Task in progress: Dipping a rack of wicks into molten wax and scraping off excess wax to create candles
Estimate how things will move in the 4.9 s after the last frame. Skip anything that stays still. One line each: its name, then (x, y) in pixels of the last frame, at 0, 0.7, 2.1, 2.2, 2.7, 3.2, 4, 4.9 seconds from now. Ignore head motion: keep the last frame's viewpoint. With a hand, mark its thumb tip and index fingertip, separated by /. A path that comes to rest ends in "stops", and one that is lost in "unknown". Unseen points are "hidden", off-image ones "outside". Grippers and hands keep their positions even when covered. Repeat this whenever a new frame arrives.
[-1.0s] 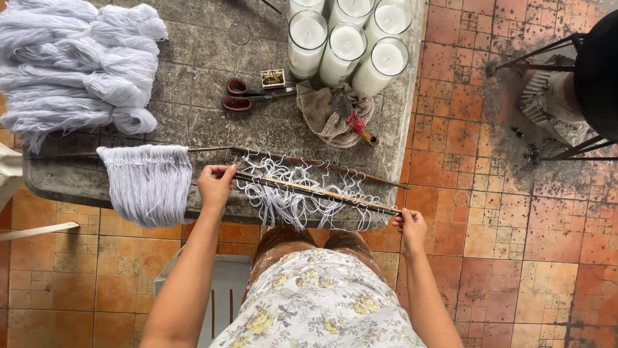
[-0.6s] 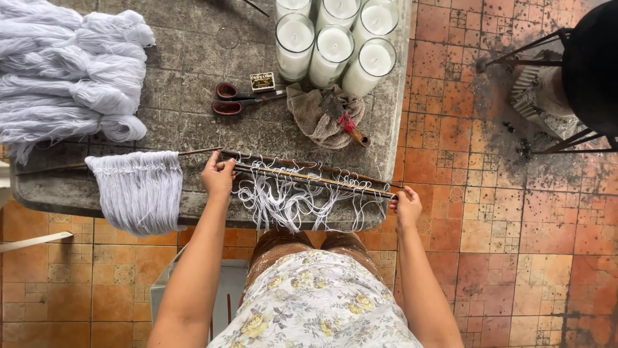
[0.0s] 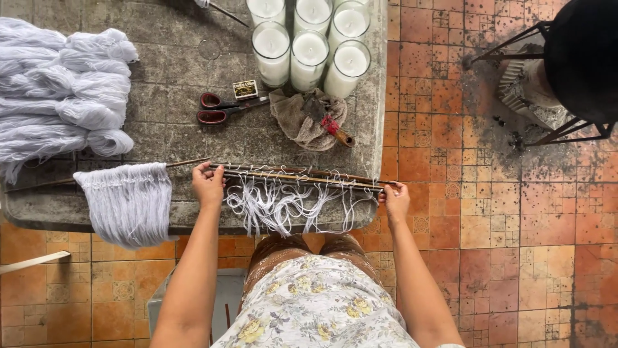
bundle of wooden rods with hanging wicks: (301, 177) (324, 183) outside outside outside outside outside outside
left hand: (220, 167)/(208, 164) (235, 162)/(223, 166) outside outside outside outside outside outside
right hand: (387, 186)/(391, 185) (429, 183)/(419, 192) outside outside outside outside outside outside

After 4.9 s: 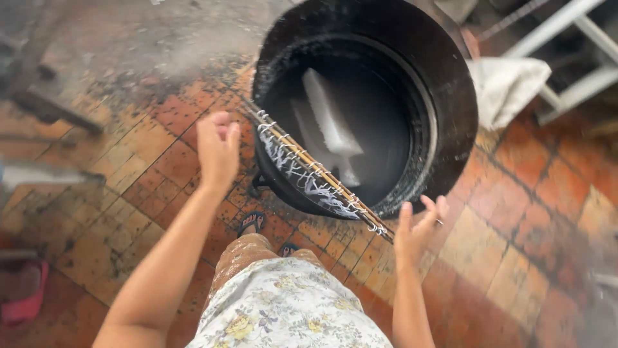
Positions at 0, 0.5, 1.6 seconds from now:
left hand: (235, 128)/(230, 119) (215, 326)/(209, 334) outside
right hand: (402, 207)/(419, 201) (243, 310)/(235, 309) outside

